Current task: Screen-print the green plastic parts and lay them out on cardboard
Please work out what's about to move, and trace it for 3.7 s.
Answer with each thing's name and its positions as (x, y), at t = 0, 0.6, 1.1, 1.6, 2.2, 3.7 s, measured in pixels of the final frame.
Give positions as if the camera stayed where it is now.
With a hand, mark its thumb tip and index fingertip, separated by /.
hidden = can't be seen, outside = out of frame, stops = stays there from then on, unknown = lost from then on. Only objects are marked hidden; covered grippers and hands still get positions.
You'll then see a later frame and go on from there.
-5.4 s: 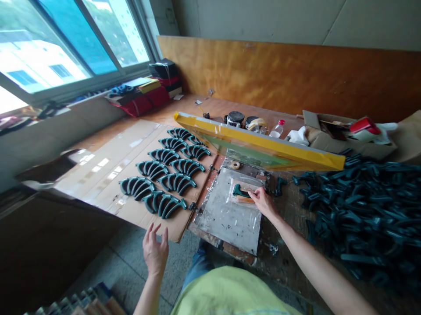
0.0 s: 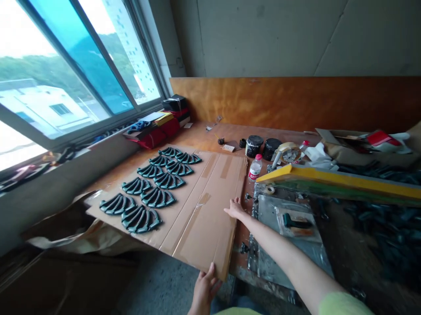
yellow-edged screen printing frame: (342, 186) (342, 186) (342, 186) (312, 249) (291, 241) (333, 203)
small squeegee: hidden hidden hidden (297, 189) (302, 200) (311, 186)
left hand: (214, 263)/(211, 268) (218, 269)/(209, 284) (253, 200)/(248, 196) (266, 224)/(256, 217) (259, 234)/(249, 224) (269, 182)/(269, 185)
right hand: (225, 211)/(232, 200) (281, 228)/(275, 216) (315, 217)/(311, 213) (321, 202)/(318, 190) (301, 204)/(300, 202) (319, 212)/(317, 206)

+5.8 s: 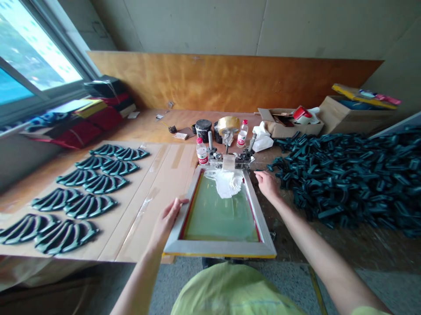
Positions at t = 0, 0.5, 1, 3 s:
yellow-edged screen printing frame: (222, 210) (224, 186) (222, 203) (226, 153)
left hand: (182, 200)/(189, 201) (169, 175)/(183, 176) (177, 189)/(186, 193) (169, 154)/(183, 159)

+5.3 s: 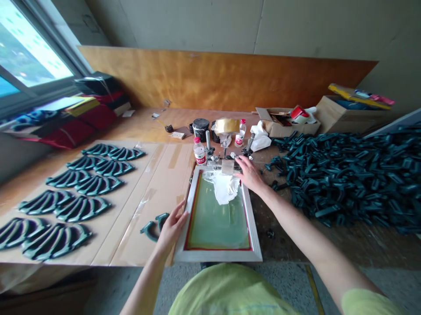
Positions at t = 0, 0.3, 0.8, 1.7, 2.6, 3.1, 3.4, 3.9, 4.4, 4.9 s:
yellow-edged screen printing frame: (220, 213) (220, 211) (220, 212) (224, 154) (220, 153) (220, 153) (223, 156) (220, 212) stops
small squeegee: (228, 167) (228, 178) (225, 191) hidden hidden hidden hidden (227, 169) (233, 188) (226, 166)
curved green plastic part: hidden hidden hidden (229, 195) hidden hidden hidden (142, 240) stops
curved green plastic part: hidden hidden hidden hidden (271, 189) (229, 195) (227, 196) hidden hidden hidden
left hand: (188, 212)/(185, 203) (191, 213)/(187, 206) (190, 214)/(189, 207) (166, 155)/(181, 161) unknown
right hand: (238, 172)/(237, 161) (232, 183)/(229, 182) (232, 193)/(229, 195) (239, 190)/(240, 183) (274, 190)/(271, 187) (231, 199)/(227, 196) (233, 200)/(227, 195) (230, 174)/(227, 166) (236, 194)/(233, 196) (228, 174)/(223, 161)

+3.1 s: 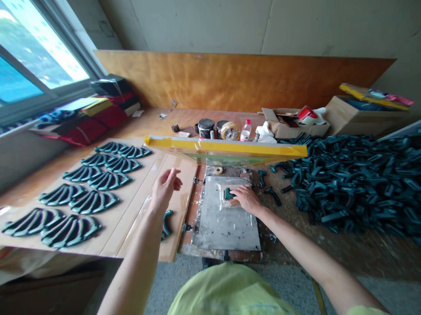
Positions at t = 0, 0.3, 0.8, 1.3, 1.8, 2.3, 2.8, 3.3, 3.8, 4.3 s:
yellow-edged screen printing frame: (226, 152) (226, 155) (222, 211) (221, 210) (221, 212) (225, 152) (230, 151) (230, 151) (230, 151) (221, 198)
small squeegee: hidden hidden (230, 169) (235, 189) (228, 166) hidden hidden hidden hidden (229, 157)
curved green plastic part: (231, 194) (229, 195) hidden hidden hidden (230, 194) (183, 214) (133, 244) (138, 235) (138, 235)
curved green plastic part: hidden hidden hidden hidden hidden hidden hidden (276, 187) (230, 194) hidden
left hand: (177, 169)/(180, 173) (172, 153)/(182, 162) (194, 210)/(189, 201) (194, 211)/(192, 205) (191, 207)/(189, 199) (176, 154)/(187, 159) (185, 216)/(193, 223) (140, 242)/(148, 254) (159, 191)/(163, 200) (175, 184)/(188, 186)
right hand: (233, 199)/(229, 195) (236, 199)/(230, 195) (233, 174)/(231, 166) (238, 193)/(236, 196) (231, 173)/(227, 161) (239, 190)/(241, 182) (244, 199)/(242, 195) (271, 190)/(277, 190) (233, 197)/(228, 197) (255, 177)/(251, 172)

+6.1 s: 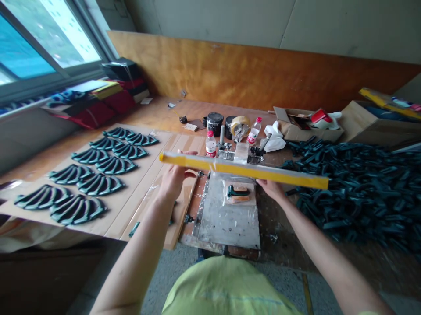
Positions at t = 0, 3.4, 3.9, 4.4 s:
yellow-edged screen printing frame: (240, 171) (223, 162) stops
curved green plastic part: (135, 229) (158, 128) (155, 127) (157, 130)
curved green plastic part: (237, 192) (155, 130) (151, 128) (152, 131)
left hand: (182, 152)/(195, 158) (180, 143)/(176, 140) (177, 140)/(172, 135) (192, 170)/(193, 170)

